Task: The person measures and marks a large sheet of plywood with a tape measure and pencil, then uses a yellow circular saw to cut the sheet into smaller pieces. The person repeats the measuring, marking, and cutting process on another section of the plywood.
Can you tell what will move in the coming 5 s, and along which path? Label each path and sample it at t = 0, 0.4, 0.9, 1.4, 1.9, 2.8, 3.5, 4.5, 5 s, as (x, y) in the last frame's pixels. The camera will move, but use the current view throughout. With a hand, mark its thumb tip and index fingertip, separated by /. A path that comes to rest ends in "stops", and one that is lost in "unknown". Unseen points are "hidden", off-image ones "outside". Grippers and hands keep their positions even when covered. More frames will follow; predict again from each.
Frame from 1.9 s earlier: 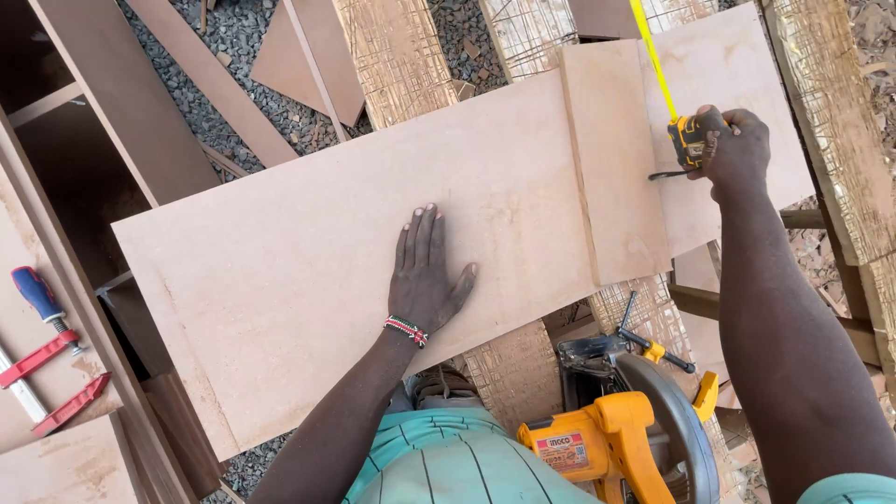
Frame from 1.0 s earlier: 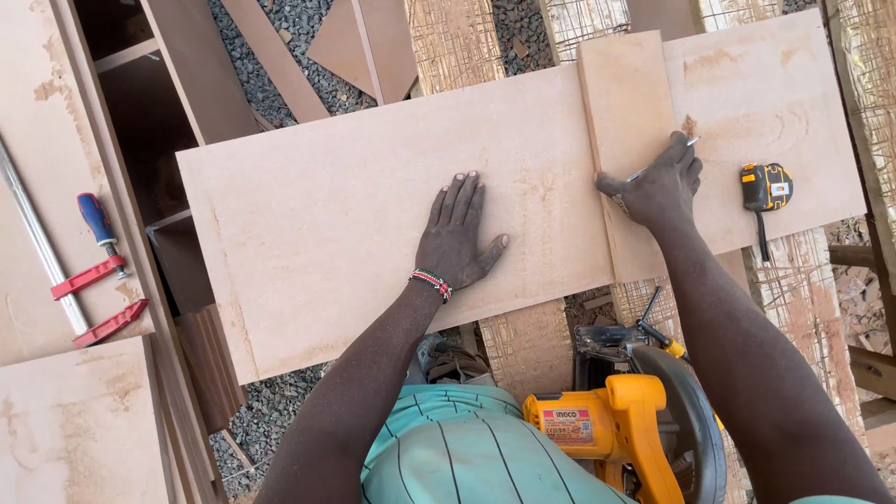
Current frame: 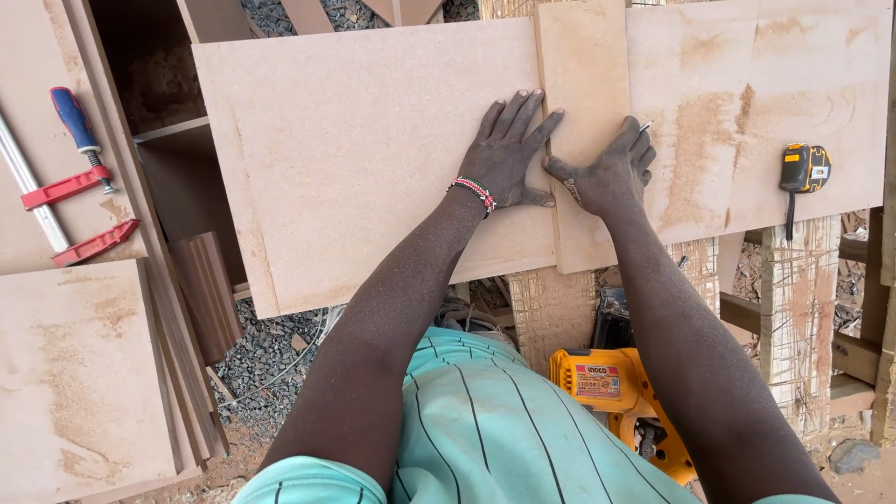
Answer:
silver pen: (643, 129) (642, 128) (641, 128) (638, 125) (639, 126) (635, 128) (671, 115) (669, 138) (669, 138)
narrow wooden guide board: (588, 133) (588, 132) (587, 133) (583, 131) (584, 130) (585, 133) (590, 132) (622, 135) (622, 135)
left hand: (554, 209)/(562, 113) (554, 213)/(559, 110) (547, 204)/(557, 112) (545, 202)/(556, 111) (552, 209)/(556, 110) (548, 213)/(555, 112) (556, 211)/(556, 112) (514, 188)/(499, 118) (521, 171)/(490, 111)
right hand: (548, 164)/(627, 119) (546, 162)/(626, 121) (549, 166)/(624, 116) (551, 170)/(621, 115) (543, 163)/(619, 122) (543, 166)/(617, 123) (595, 127)/(634, 129) (680, 354)/(711, 329) (667, 377)/(671, 325)

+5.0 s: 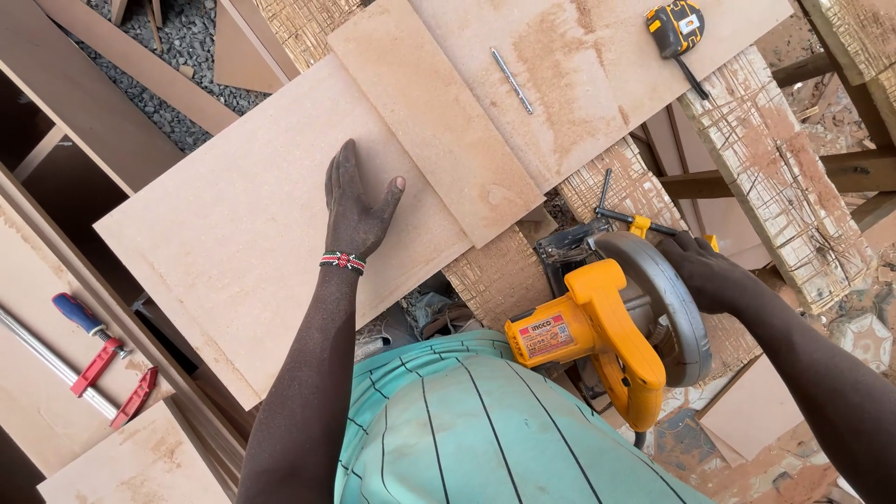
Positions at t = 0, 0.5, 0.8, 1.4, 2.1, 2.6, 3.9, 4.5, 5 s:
yellow C-clamp: (658, 231) (691, 203) (655, 188) (588, 195) (570, 199) (562, 187) (559, 183) (566, 183) (566, 179)
left hand: (398, 181)/(348, 145) (406, 177)/(377, 139) (583, 155)/(590, 67) (587, 161)/(585, 78) (548, 184)/(537, 120) (544, 187)/(537, 118) (536, 175)/(534, 96) (562, 155)/(540, 96) (558, 182)/(547, 126)
right hand: (663, 291)/(642, 240) (732, 230)/(725, 222) (678, 193)/(673, 178) (582, 204)/(576, 185) (569, 207)/(558, 184) (551, 199)/(546, 180) (548, 196)/(547, 177) (548, 193)/(547, 176) (550, 188)/(549, 171)

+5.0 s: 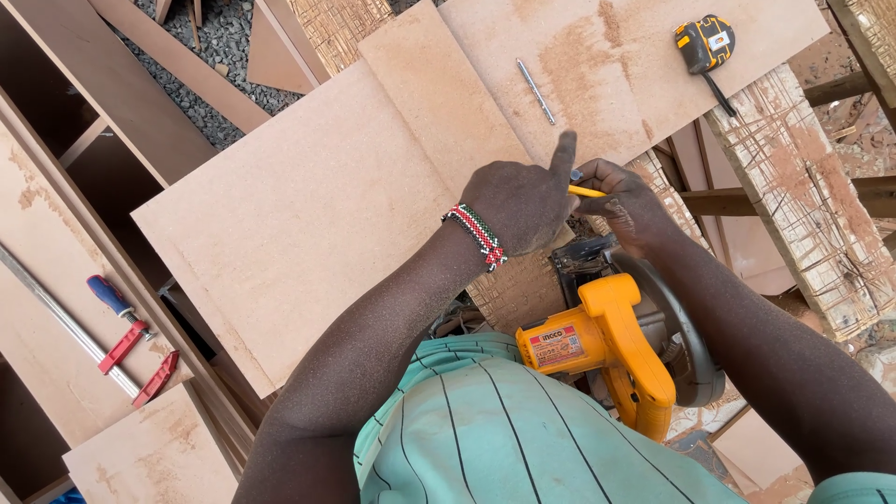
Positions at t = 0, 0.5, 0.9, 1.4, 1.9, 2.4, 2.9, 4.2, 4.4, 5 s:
yellow C-clamp: (584, 190) (584, 194) (585, 197) (596, 203) (610, 201) (569, 205) stops
yellow circular saw: (620, 335) (620, 335) (620, 335) (620, 335) (620, 335) (619, 338) (631, 370) (469, 347) (477, 348) (463, 362)
left hand: (575, 194)/(567, 137) (630, 215)/(647, 157) (554, 214)/(578, 184) (610, 135)/(617, 145) (639, 166)/(624, 140) (227, 314)/(220, 350) (213, 322)/(252, 337) (216, 320)/(200, 349) (254, 269)/(243, 256) (564, 369)/(533, 365)
right hand: (568, 198)/(567, 182) (576, 193)/(571, 185) (571, 203)/(567, 186) (571, 214)/(566, 188) (581, 215)/(584, 188) (629, 417)/(628, 400) (646, 429)/(651, 439) (467, 416)/(471, 403) (470, 425)/(476, 405) (430, 433)/(440, 405)

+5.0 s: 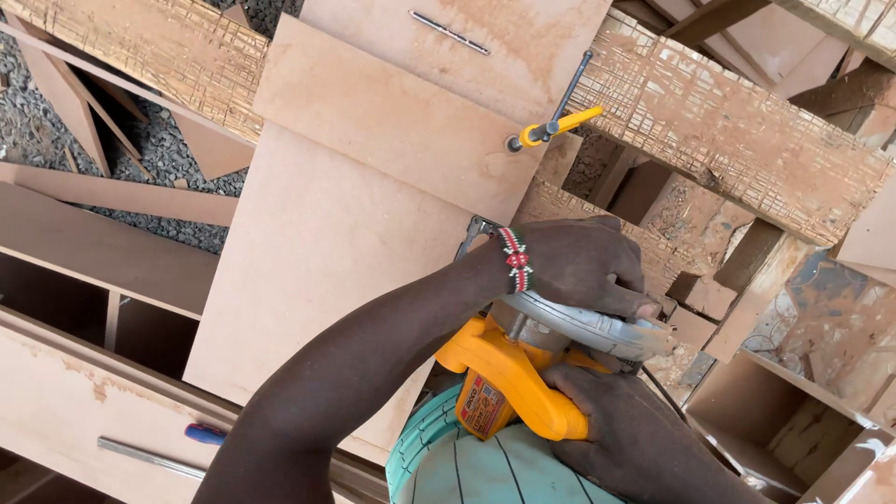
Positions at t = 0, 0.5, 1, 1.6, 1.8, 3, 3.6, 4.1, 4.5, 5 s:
yellow circular saw: (539, 350) (533, 339) (528, 340) (518, 338) (512, 338) (487, 301) (446, 264) (399, 235) (354, 219) (296, 193)
left hand: (650, 311)/(613, 315) (518, 249)/(517, 250) (496, 240)/(476, 170) (490, 247)/(471, 173) (504, 253)/(479, 178) (276, 403)/(319, 405) (278, 404)/(318, 434) (282, 402)/(329, 427) stops
right hand: (545, 437)/(540, 403) (533, 437)/(534, 398) (529, 425)/(531, 397) (520, 417)/(531, 408) (516, 416)/(523, 404) (510, 388)/(498, 349) (468, 334)/(468, 313) (416, 304)/(414, 276) (363, 280)/(365, 259) (303, 249)/(305, 233)

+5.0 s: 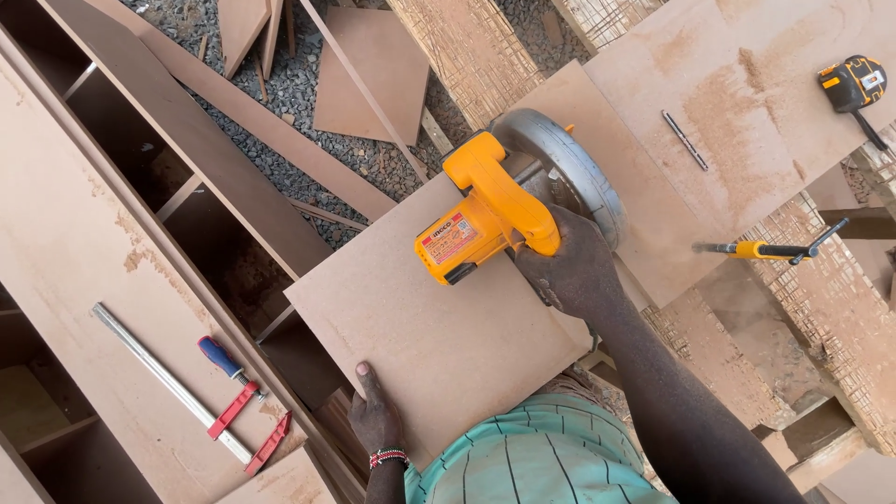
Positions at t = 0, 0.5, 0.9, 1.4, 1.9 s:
yellow circular saw: (511, 199) (487, 163) (461, 131) (525, 339) (782, 477)
square plywood piece: (427, 329) (426, 333) (422, 331) (362, 322) (390, 342)
left hand: (360, 368)/(375, 411) (354, 365)/(386, 405) (349, 374)/(368, 391) (334, 349)/(339, 386) (352, 357)/(358, 380)
right hand: (517, 248)/(520, 236) (484, 210)/(491, 198) (447, 179)/(457, 169) (560, 389)/(541, 341) outside/(825, 494)

